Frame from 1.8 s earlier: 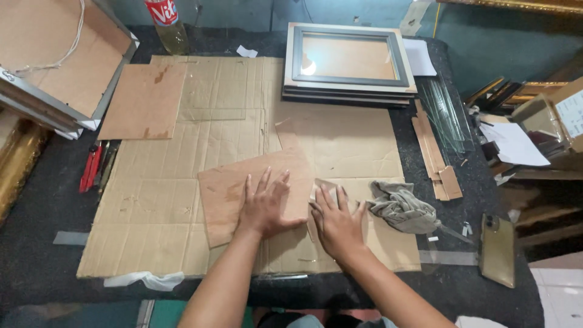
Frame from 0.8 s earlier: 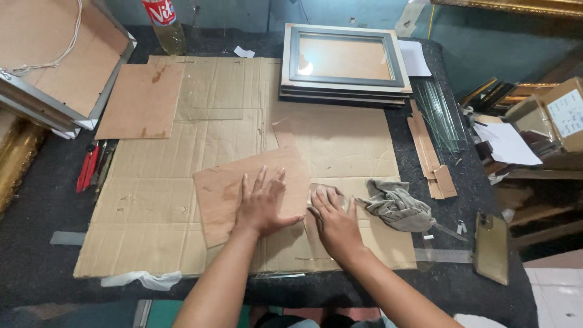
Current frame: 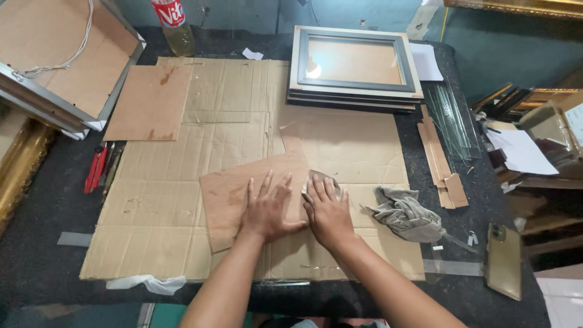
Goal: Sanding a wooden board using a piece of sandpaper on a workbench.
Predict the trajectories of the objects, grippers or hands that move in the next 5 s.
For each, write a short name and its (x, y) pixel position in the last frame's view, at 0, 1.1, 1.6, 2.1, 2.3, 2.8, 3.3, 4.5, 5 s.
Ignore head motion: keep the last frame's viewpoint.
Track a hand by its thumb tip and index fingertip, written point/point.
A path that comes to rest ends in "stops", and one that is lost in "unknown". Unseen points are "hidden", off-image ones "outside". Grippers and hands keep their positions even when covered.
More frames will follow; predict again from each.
small piece of dark brown sandpaper: (322, 180) (323, 189) (327, 187) (333, 182) (314, 191) (311, 186) (308, 174) (314, 185) (321, 215)
right hand: (305, 205)/(307, 183) (325, 194)/(334, 174) (326, 189)/(330, 186) (334, 188)/(335, 177) (325, 207)/(316, 188) (315, 201)/(313, 181) (313, 188)/(311, 170) (316, 200)/(316, 181) (321, 231)/(323, 210)

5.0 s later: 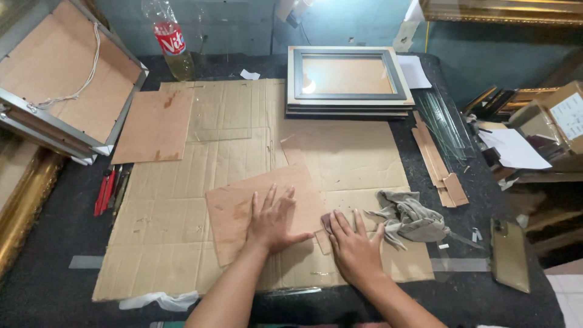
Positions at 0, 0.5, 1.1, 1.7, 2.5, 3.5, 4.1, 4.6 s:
small piece of dark brown sandpaper: (328, 221) (323, 211) (320, 203) (323, 207) (311, 184) (311, 185) (315, 194) (312, 188)
right hand: (329, 237)/(329, 217) (327, 224)/(325, 207) (323, 217)/(322, 200) (328, 220)/(324, 204) (315, 195)/(313, 181) (315, 196)/(312, 182) (322, 205)/(317, 190) (319, 200)/(314, 186)

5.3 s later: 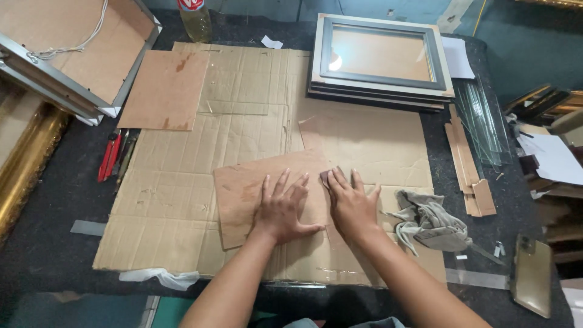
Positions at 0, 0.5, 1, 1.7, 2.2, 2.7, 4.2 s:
small piece of dark brown sandpaper: (326, 179) (326, 181) (322, 164) (314, 146) (315, 148) (329, 184) (327, 181)
right hand: (332, 192)/(328, 176) (333, 195)/(329, 179) (329, 177)/(325, 162) (320, 157)/(316, 143) (320, 158)/(318, 146) (334, 194)/(330, 176) (328, 194)/(329, 178)

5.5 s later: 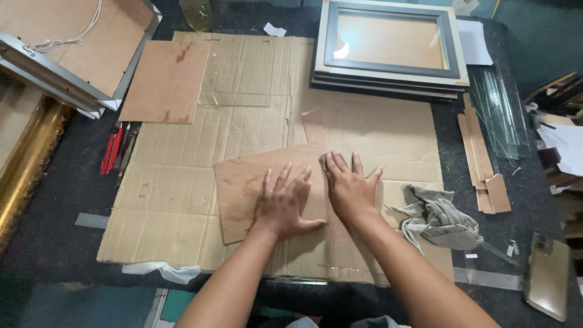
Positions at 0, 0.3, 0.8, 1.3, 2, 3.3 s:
small piece of dark brown sandpaper: (324, 162) (330, 176) (324, 169) (331, 168) (332, 173) (323, 152)
right hand: (327, 174)/(326, 159) (335, 189)/(332, 173) (330, 182)/(326, 166) (334, 178)/(332, 165) (338, 189)/(332, 173) (332, 163)/(322, 146)

